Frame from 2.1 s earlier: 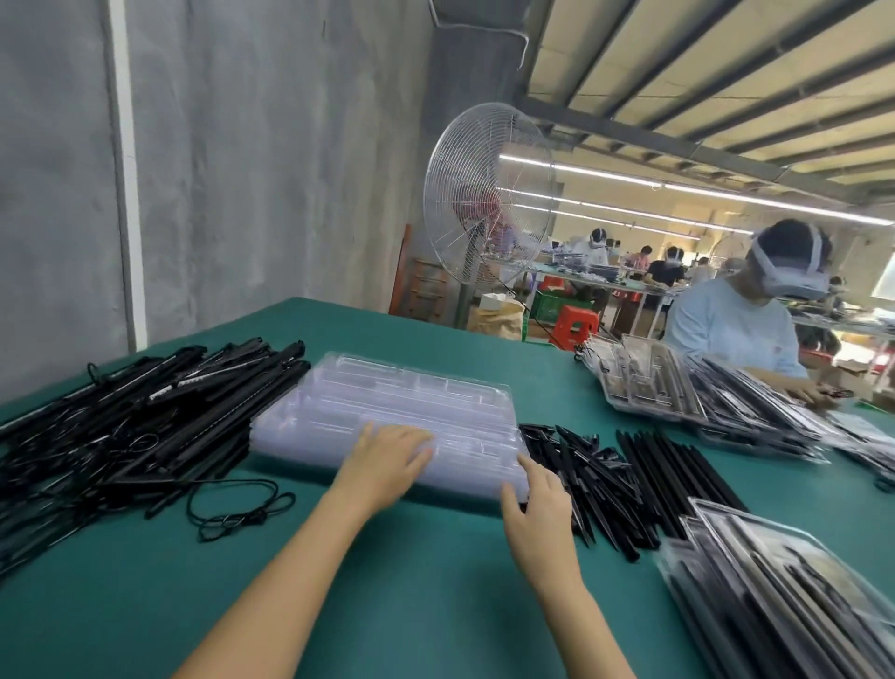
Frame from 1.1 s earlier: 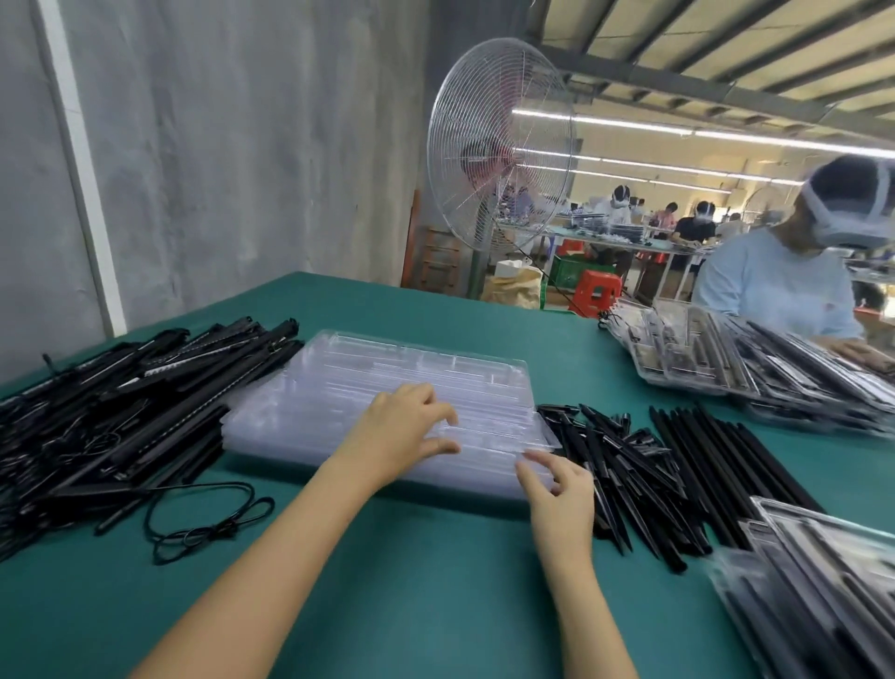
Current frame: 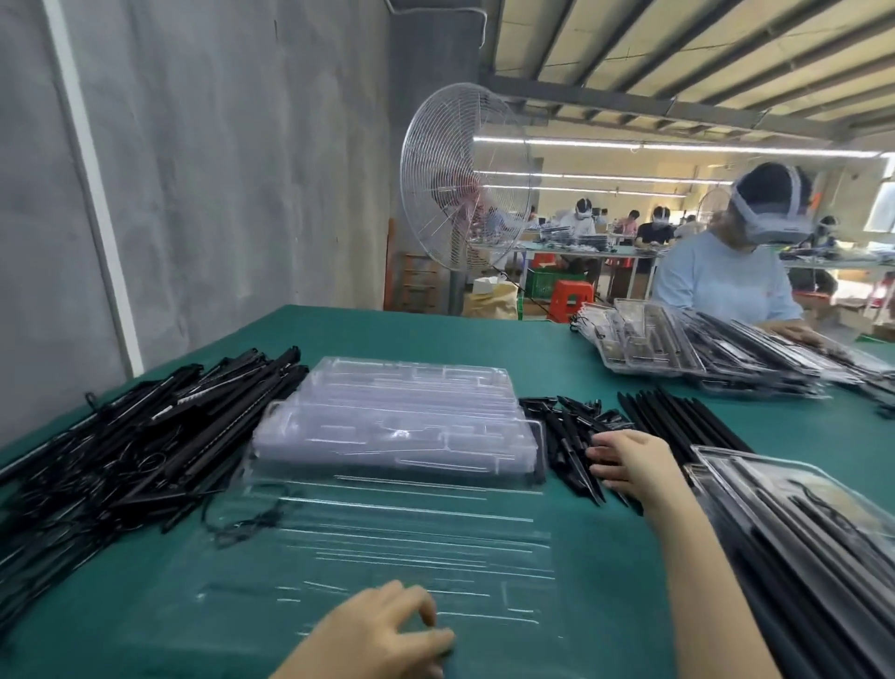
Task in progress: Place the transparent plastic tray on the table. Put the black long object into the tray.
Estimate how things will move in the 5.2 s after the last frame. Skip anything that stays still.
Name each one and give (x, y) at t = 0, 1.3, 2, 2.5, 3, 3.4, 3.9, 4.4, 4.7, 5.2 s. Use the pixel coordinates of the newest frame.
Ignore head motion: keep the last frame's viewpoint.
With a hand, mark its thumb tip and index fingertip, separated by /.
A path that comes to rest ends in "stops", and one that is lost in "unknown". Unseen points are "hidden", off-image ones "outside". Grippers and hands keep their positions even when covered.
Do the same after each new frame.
transparent plastic tray: (378, 546) (443, 524) (447, 518) (449, 518) (450, 520) (446, 516) (452, 563) (454, 572) stops
long black rod: hidden hidden hidden (658, 428) (631, 361) (540, 312) (612, 443) (518, 521) (451, 524) (457, 550)
left hand: (456, 637)/(448, 667) (527, 617)/(540, 624) (528, 613)/(544, 620) (524, 614)/(538, 634) (521, 626)/(534, 632) (519, 623)/(527, 609) (533, 634)/(539, 649) (412, 524)/(413, 527) (358, 521)/(368, 504) (353, 532)/(369, 487)
right hand: (597, 442)/(591, 445) (652, 454)/(656, 456) (662, 453)/(663, 446) (662, 459)/(665, 471) (651, 415)/(663, 406) (561, 397)/(568, 399) (502, 491)/(513, 484) (511, 483)/(496, 489) (587, 496)/(588, 497) (588, 542)/(589, 545)

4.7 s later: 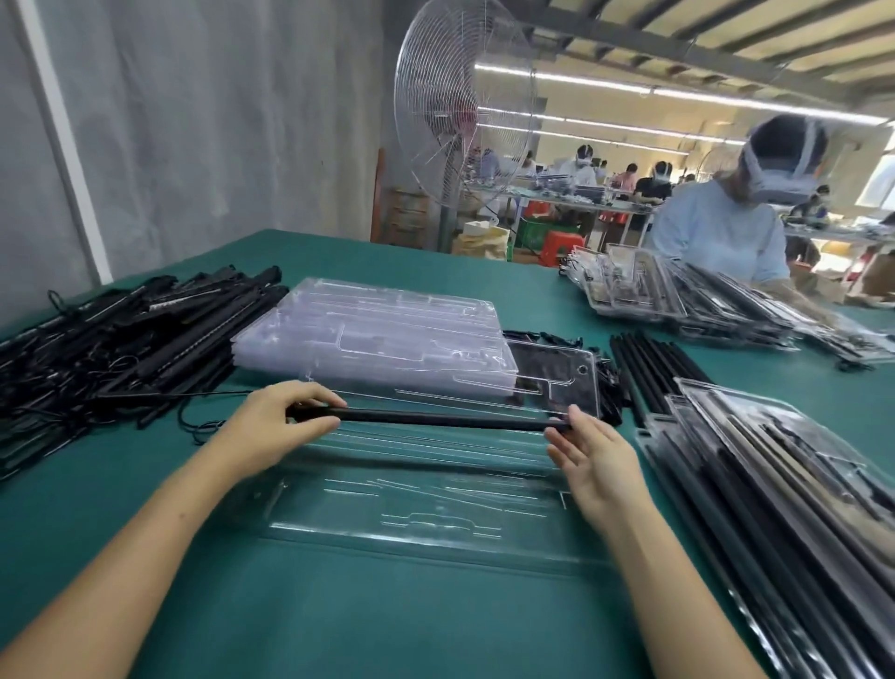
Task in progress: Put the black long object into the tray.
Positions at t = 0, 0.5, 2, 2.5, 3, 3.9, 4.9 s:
long black rod: (431, 419) (433, 443) (426, 434) stops
short black pointed spike: hidden hidden (601, 404) (639, 374) (508, 476) (510, 495) (512, 497)
left hand: (337, 425)/(348, 408) (333, 437)/(349, 396) (275, 424)/(292, 417) (273, 421)/(292, 416) (337, 413)/(347, 409) (209, 361)/(191, 312) (158, 356)/(138, 340)
right hand: (562, 413)/(564, 413) (558, 457)/(559, 459) (607, 424)/(598, 414) (645, 375)/(647, 373) (546, 468)/(540, 465) (552, 478)/(552, 484) (556, 469)/(554, 481)

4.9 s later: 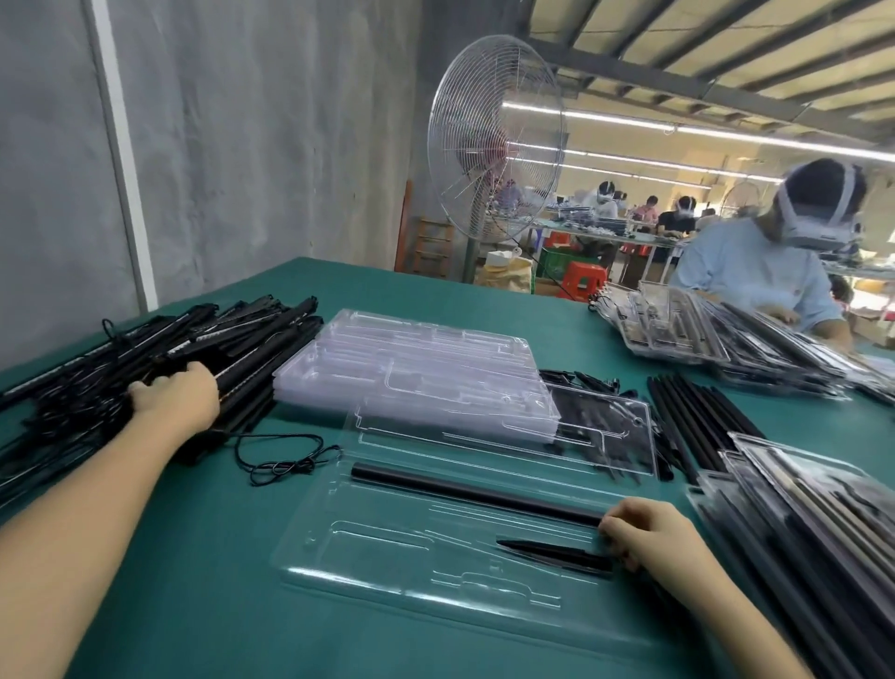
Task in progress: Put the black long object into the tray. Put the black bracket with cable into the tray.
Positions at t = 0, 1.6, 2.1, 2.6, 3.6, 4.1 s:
short black pointed spike: (558, 556) (587, 568) stops
black folding bracket with cable: (210, 385) (806, 487) (746, 528) (769, 489) (567, 356) (578, 356)
left hand: (202, 388)/(184, 371) (388, 535)/(388, 500) (336, 370)/(339, 369) (478, 240)/(485, 250) (468, 277)/(475, 282) (451, 332)/(457, 341)
right hand: (605, 527)/(604, 541) (731, 421)/(717, 407) (663, 423)/(661, 395) (635, 437)/(642, 436) (538, 396)/(543, 410) (543, 393)/(551, 409)

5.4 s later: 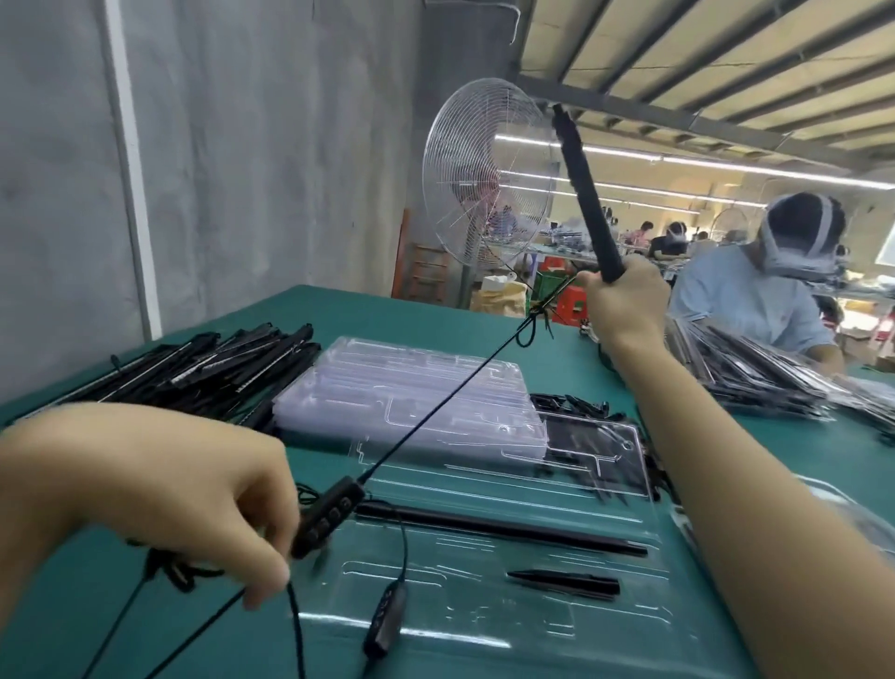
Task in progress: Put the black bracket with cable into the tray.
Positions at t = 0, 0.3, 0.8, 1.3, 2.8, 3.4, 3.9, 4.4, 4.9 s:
black folding bracket with cable: (604, 245) (690, 278) (713, 302) (495, 405) (447, 458) (603, 344) (645, 337) (616, 397) (624, 403)
left hand: (298, 573)/(253, 596) (282, 485)/(239, 505) (439, 465)/(402, 515) (464, 334)/(468, 363) (483, 572)/(440, 576) (339, 416)/(304, 436) (300, 328)/(255, 357) (388, 431)/(408, 405) (466, 451)/(451, 425)
right hand: (578, 267)/(595, 270) (661, 283)/(675, 289) (676, 310)/(683, 309) (431, 391)/(431, 379) (405, 435)/(405, 435) (571, 325)/(581, 319) (621, 316)/(636, 313) (584, 359)/(580, 366) (612, 326)/(610, 339)

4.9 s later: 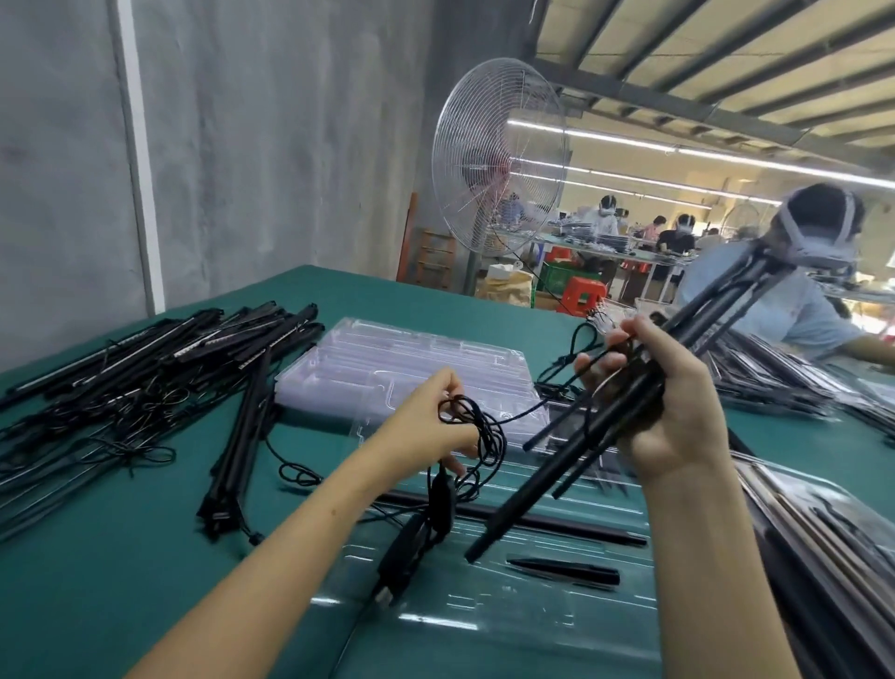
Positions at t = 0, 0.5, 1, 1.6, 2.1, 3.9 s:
black folding bracket with cable: (636, 392) (565, 407) (586, 409) (548, 409) (583, 413) (734, 419)
left hand: (471, 435)/(457, 408) (480, 401)/(453, 383) (475, 381)/(470, 356) (482, 375)/(479, 328) (541, 443)/(497, 426) unknown
right hand: (628, 312)/(625, 325) (493, 426)/(533, 420) (527, 411)/(551, 405) (498, 430)/(519, 425) (538, 396)/(553, 389) (700, 376)/(722, 374)

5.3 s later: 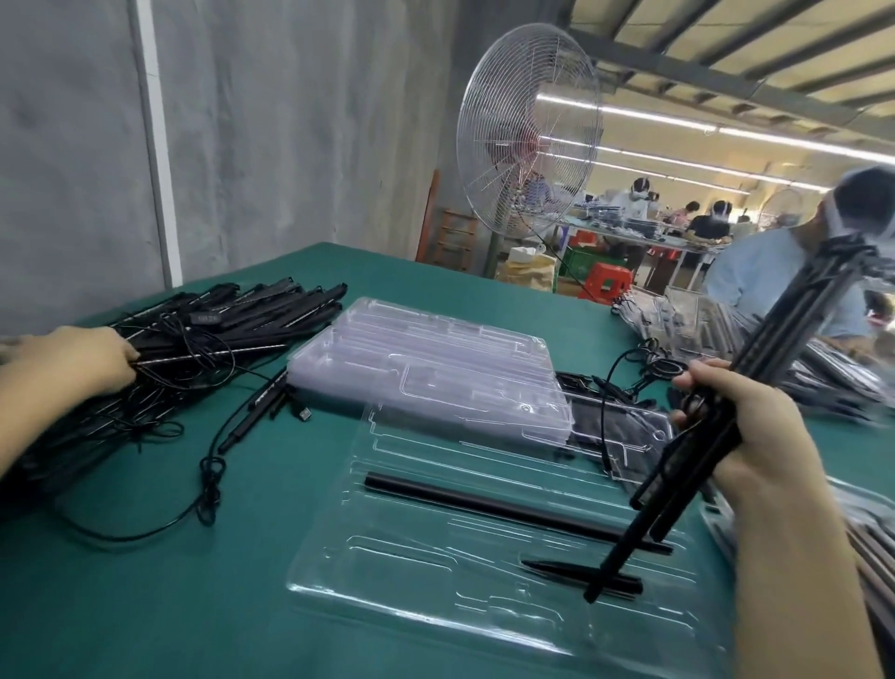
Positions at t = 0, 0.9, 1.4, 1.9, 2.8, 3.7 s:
black folding bracket with cable: (727, 413) (851, 338) (894, 427) (686, 386) (579, 389) (516, 301)
left hand: (122, 372)/(123, 372) (590, 316)/(526, 341) unknown
right hand: (678, 367)/(695, 363) (778, 295)/(741, 318) (801, 335)/(814, 342) (642, 374)/(665, 294) (614, 362)/(605, 333) (609, 451)/(629, 452)

